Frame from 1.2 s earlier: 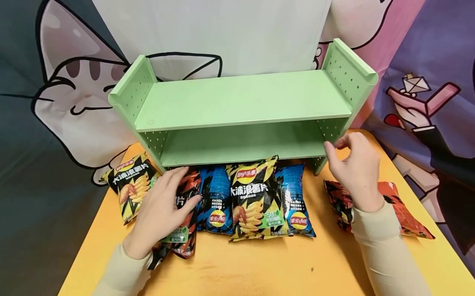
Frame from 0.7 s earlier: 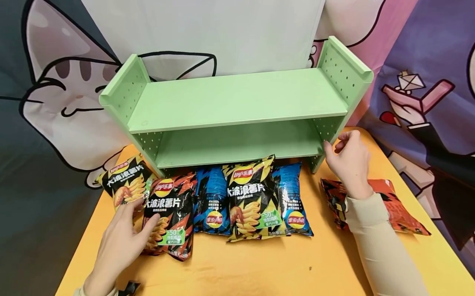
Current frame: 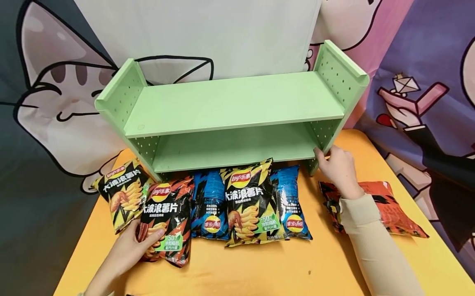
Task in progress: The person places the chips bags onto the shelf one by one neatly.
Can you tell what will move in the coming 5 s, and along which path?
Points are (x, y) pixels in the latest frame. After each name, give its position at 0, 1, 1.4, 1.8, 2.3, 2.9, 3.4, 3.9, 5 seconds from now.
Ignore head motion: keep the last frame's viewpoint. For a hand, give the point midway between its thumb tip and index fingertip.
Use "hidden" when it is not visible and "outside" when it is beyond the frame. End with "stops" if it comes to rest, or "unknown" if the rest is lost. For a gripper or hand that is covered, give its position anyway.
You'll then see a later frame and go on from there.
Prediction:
red and black chips bag: (165, 220) (163, 222) (154, 220) (148, 179) (158, 99) (168, 92) (169, 96) (170, 96) (165, 97)
left hand: (148, 224) (152, 220) (142, 217) (128, 173) (141, 94) (145, 62) (151, 75) (148, 79) (172, 164)

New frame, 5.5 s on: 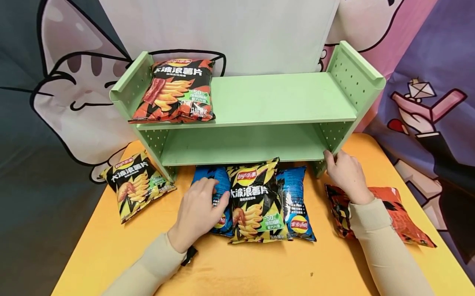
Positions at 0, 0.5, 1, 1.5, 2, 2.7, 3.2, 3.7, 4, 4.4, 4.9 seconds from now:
yellow and black chips bag: (257, 202) (258, 202) (267, 203) (271, 203) (276, 204) (276, 203) (278, 215) (289, 205) (299, 184) (299, 136) (269, 88)
left hand: (223, 190) (242, 206) (256, 206) (256, 206) (262, 205) (263, 205) (262, 208) (267, 194) (273, 173) (272, 128) (249, 77)

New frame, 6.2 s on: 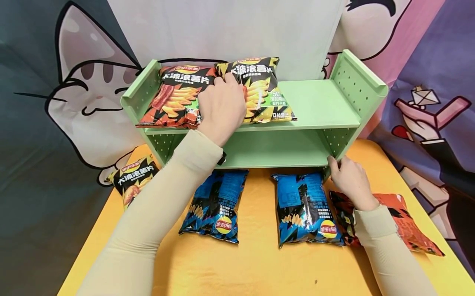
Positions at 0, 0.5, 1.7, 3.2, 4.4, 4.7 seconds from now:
red and black chips bag: (387, 220) (387, 220) (387, 220) (387, 220) (387, 220) (367, 217)
left hand: (233, 85) (234, 83) (192, 145) (162, 148) stops
right hand: (335, 165) (335, 165) (335, 165) (334, 164) (356, 221) (366, 233)

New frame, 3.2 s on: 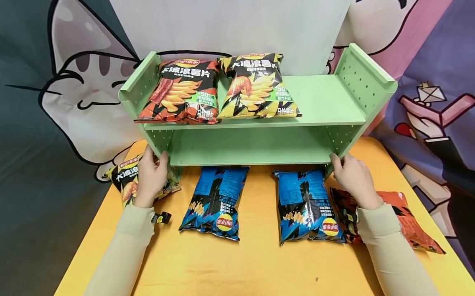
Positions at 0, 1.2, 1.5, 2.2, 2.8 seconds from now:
red and black chips bag: (387, 219) (387, 219) (373, 216) (373, 214) (374, 207)
right hand: (337, 162) (360, 219) (369, 232) (372, 223) (387, 211)

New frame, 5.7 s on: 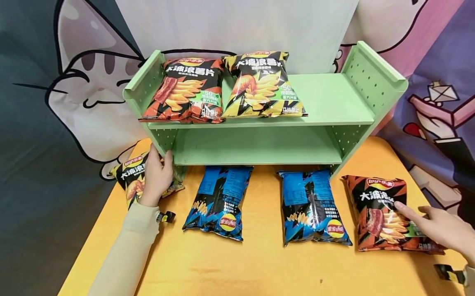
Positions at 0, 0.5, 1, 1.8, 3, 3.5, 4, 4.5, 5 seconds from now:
red and black chips bag: (386, 214) (383, 213) (384, 213) (382, 214) hidden hidden (412, 56) (351, 65) (330, 78)
right hand: (414, 212) (404, 219) (404, 215) (401, 212) unknown

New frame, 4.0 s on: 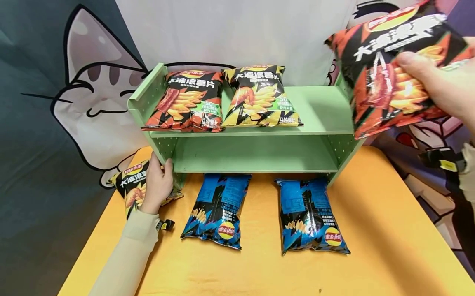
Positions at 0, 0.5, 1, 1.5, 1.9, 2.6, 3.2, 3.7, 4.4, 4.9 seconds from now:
red and black chips bag: (397, 70) (342, 77) (323, 89) (319, 90) (320, 91) stops
blue chips bag: (310, 216) (310, 216) (310, 216) (310, 216) (310, 216) (310, 216) (310, 216) (310, 216) (310, 203) (299, 205)
right hand: (408, 58) (360, 74) (341, 80) (335, 59) (330, 66) (342, 68) (335, 127) (321, 198) (326, 209) (314, 216)

